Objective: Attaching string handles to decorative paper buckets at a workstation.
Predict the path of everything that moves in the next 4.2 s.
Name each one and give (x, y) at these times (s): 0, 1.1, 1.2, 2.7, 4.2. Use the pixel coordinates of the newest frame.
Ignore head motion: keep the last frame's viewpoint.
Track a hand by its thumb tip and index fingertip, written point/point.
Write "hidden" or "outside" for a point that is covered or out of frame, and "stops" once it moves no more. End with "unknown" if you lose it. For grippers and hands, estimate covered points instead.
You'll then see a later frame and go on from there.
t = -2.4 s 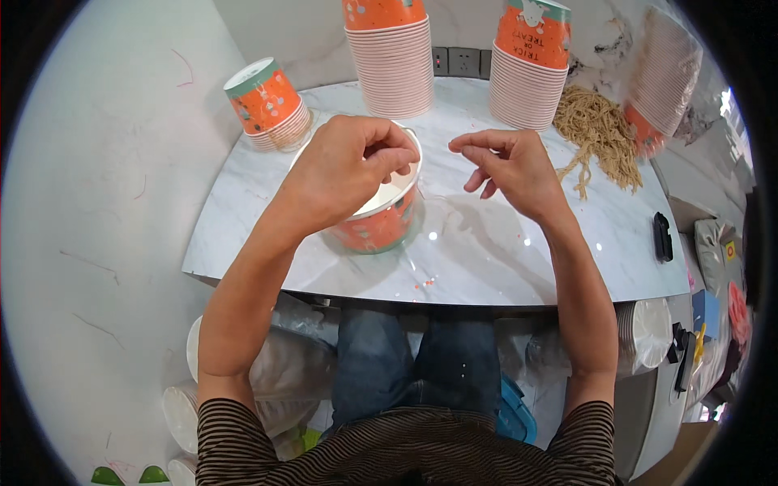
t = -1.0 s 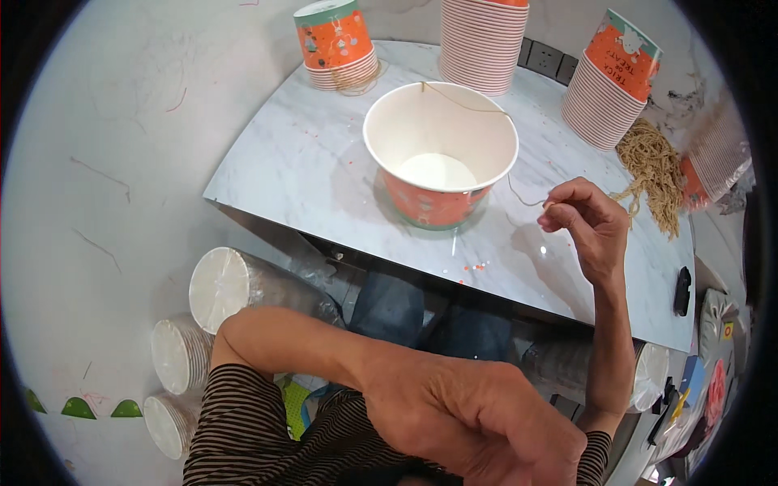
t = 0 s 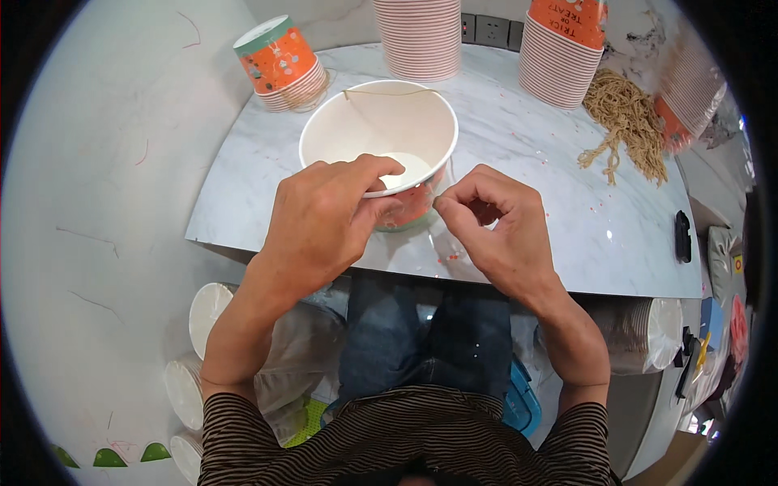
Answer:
orange paper bucket: (382, 152) (386, 155) (386, 155) (362, 157) (385, 169)
piece of twine: (419, 92) (419, 95) (419, 95) (429, 164) (433, 129)
left hand: (384, 205)/(392, 172) (380, 177)/(394, 142) (382, 174)/(399, 142) (414, 150)/(408, 154) (421, 158)/(419, 164)
right hand: (446, 205)/(450, 210) (436, 200)/(439, 204) (438, 200)/(440, 203) (466, 170)/(456, 166) (478, 146)/(456, 153)

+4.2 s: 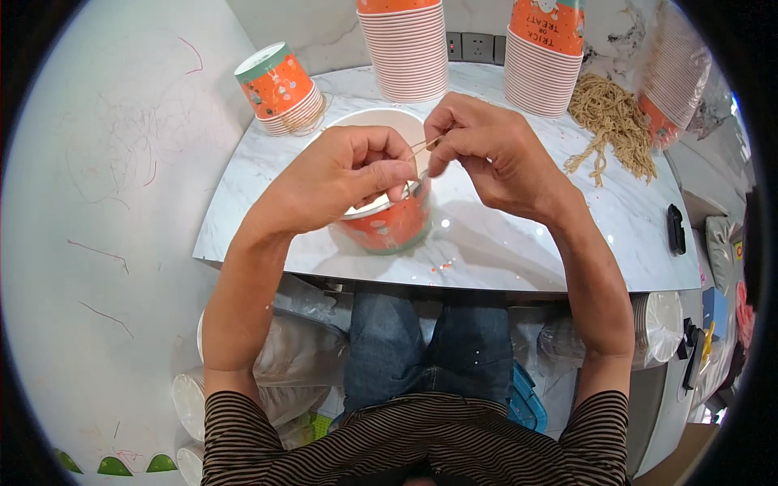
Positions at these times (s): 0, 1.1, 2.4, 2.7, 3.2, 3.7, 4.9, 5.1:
orange paper bucket: (379, 186) (364, 184) (371, 178) (370, 178) (374, 177) (381, 173) (390, 171) (393, 170)
piece of twine: (419, 147) (418, 182) (391, 161) (392, 159) (395, 164) (401, 155) (414, 149) (418, 147)
left hand: (410, 174)/(408, 179) (406, 215)/(409, 162) (392, 195)/(393, 189) (385, 192)/(384, 186) (397, 194)/(392, 198) (405, 187)/(402, 191) (405, 200)/(411, 173) (402, 202)/(411, 178)
right hand: (462, 160)/(441, 167) (426, 203)/(426, 201) (413, 207)/(414, 199) (414, 206)/(411, 200) (423, 201)/(421, 192) (425, 206)/(419, 198) (447, 196)/(438, 198) (453, 193)/(445, 195)

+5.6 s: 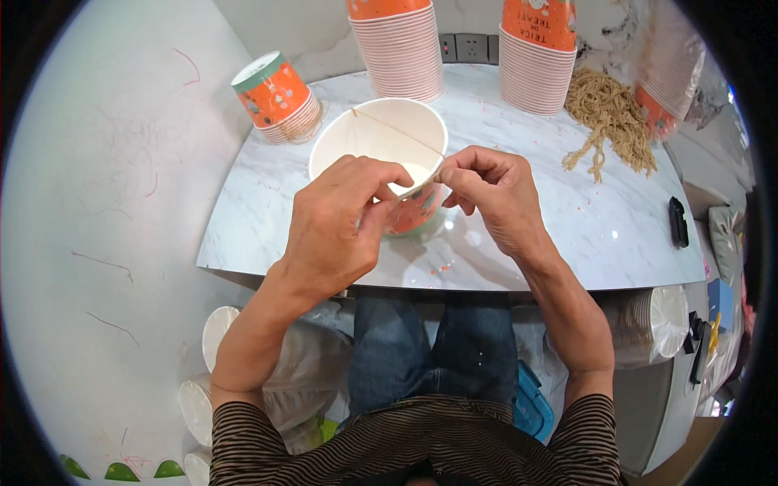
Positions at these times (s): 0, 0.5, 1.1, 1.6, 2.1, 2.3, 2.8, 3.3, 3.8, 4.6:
orange paper bucket: (387, 164) (394, 164) (410, 173) (419, 163) (400, 167) (387, 172) (275, 69) (268, 53) (282, 80) (271, 85)
piece of twine: (411, 137) (414, 143) (440, 148) (493, 168) (451, 187) (432, 162) (342, 100) (284, 68) (299, 96) (298, 102)
orange paper bucket: (389, 7) (389, 7) (389, 7) (389, 7) (389, 7) (389, 7) (389, 7) (389, 7) (389, 7) (293, 6)
left hand: (384, 201)/(399, 180) (422, 187)/(421, 176) (439, 202)/(432, 197) (396, 207)/(406, 199) (372, 174)/(376, 148) (337, 150)/(338, 128) (262, 143)/(252, 134) (277, 154)/(266, 124) (279, 156)/(269, 128) (270, 147)/(267, 124)
right hand: (444, 172)/(437, 180) (451, 173)/(439, 173) (465, 189)/(462, 188) (494, 194)/(494, 190) (459, 233)/(462, 200) (453, 207)/(449, 170) (323, 3)/(329, 12) (275, 5)/(287, 10) (277, 41)/(287, 45) outside

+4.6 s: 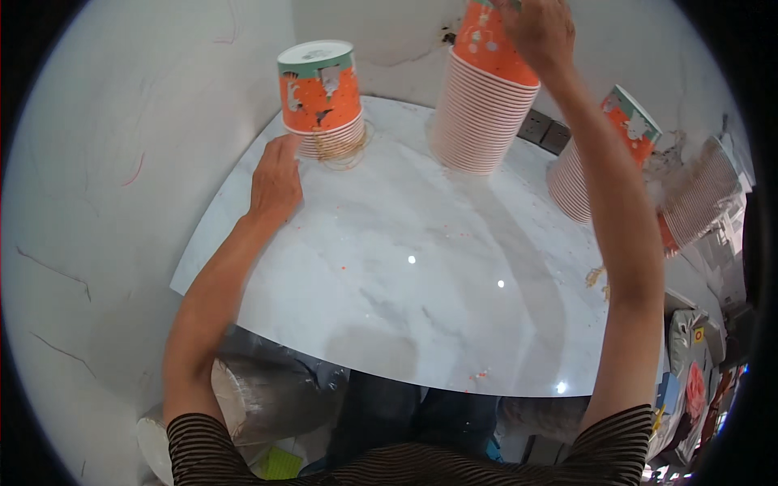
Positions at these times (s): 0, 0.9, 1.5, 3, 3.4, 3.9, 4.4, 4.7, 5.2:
orange paper bucket: (496, 40) (515, 29) hidden (494, 240) stops
piece of twine: hidden hidden hidden hidden hidden (577, 263) (557, 336) (558, 359) (571, 352)
left hand: (290, 163)/(298, 134) (484, 94)/(499, 79) (499, 99)/(494, 59) (576, 250)/(574, 247) (573, 261)/(568, 258) (570, 260)/(564, 262) (495, 389)/(494, 388) (498, 375)/(488, 375) (488, 368)/(482, 364)

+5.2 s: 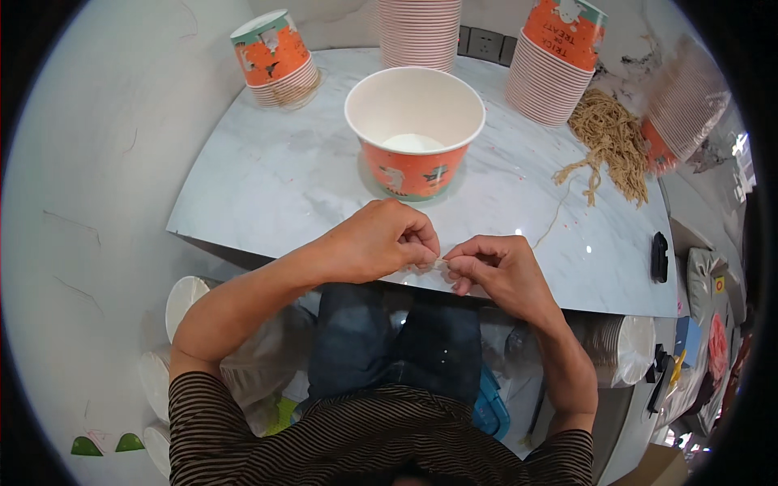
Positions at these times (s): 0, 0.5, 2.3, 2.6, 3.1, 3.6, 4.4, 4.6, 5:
orange paper bucket: (415, 131) (415, 131) (395, 159) (397, 160) stops
piece of twine: (535, 245) (535, 228) (533, 226) (533, 224) (534, 222) (527, 227) stops
left hand: (430, 260)/(426, 258) (346, 143)/(358, 114) (417, 205)/(428, 165) (403, 179)/(430, 167) (406, 167)/(429, 164) (410, 166)/(429, 163) (422, 198)/(448, 192) (430, 199)/(441, 195) (430, 190)/(427, 189)
right hand: (452, 261)/(448, 264) (457, 247)/(455, 253) (443, 212)/(451, 204) (442, 210)/(448, 201) (457, 214)/(467, 215) (454, 220)/(460, 226) (449, 215)/(455, 216) (449, 215)/(456, 212) (447, 217)/(451, 205)

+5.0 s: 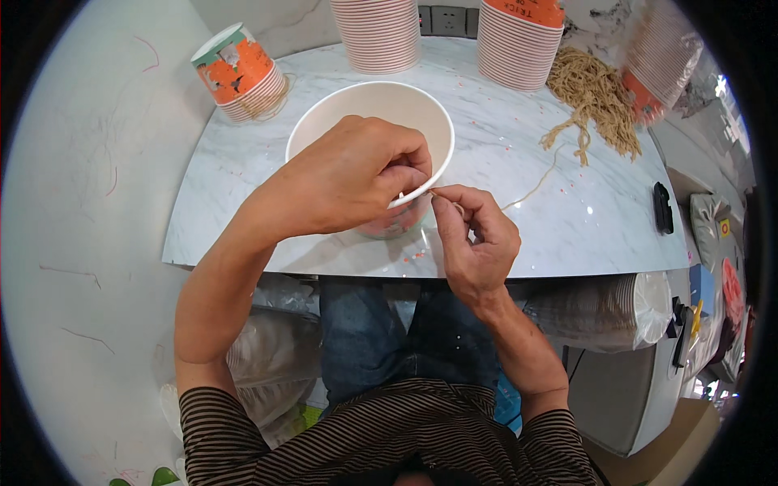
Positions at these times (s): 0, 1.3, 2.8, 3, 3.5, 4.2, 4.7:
piece of twine: (519, 200) (518, 216) (509, 214) (509, 214) (514, 211) stops
left hand: (411, 177)/(408, 177) (407, 220)/(430, 207) (384, 220)/(396, 170) (384, 222)/(395, 174) (389, 225)/(401, 176) (395, 226)/(404, 176) (400, 197)/(418, 176)
right hand: (434, 201)/(437, 189) (439, 233)/(444, 219) (421, 222)/(415, 215) (420, 220)/(412, 210) (422, 218)/(419, 206) (423, 215)/(423, 210) (422, 214)/(424, 213)

